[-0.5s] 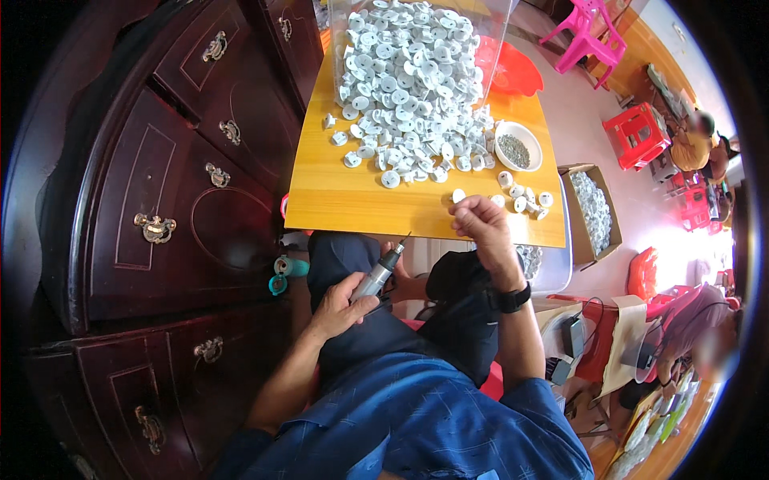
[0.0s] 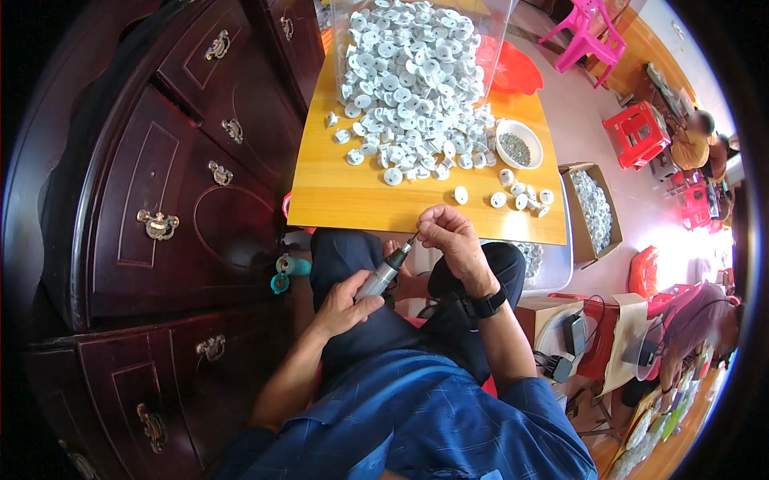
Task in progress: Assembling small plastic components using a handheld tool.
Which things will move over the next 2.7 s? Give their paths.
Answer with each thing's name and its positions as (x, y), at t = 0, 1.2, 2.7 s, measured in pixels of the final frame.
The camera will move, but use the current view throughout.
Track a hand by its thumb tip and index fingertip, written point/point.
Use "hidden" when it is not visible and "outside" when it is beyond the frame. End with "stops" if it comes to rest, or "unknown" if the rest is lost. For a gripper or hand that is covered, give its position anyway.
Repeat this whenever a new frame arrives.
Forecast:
right hand: (424, 224)/(423, 221) (423, 222)/(421, 213) (455, 205)/(460, 193)

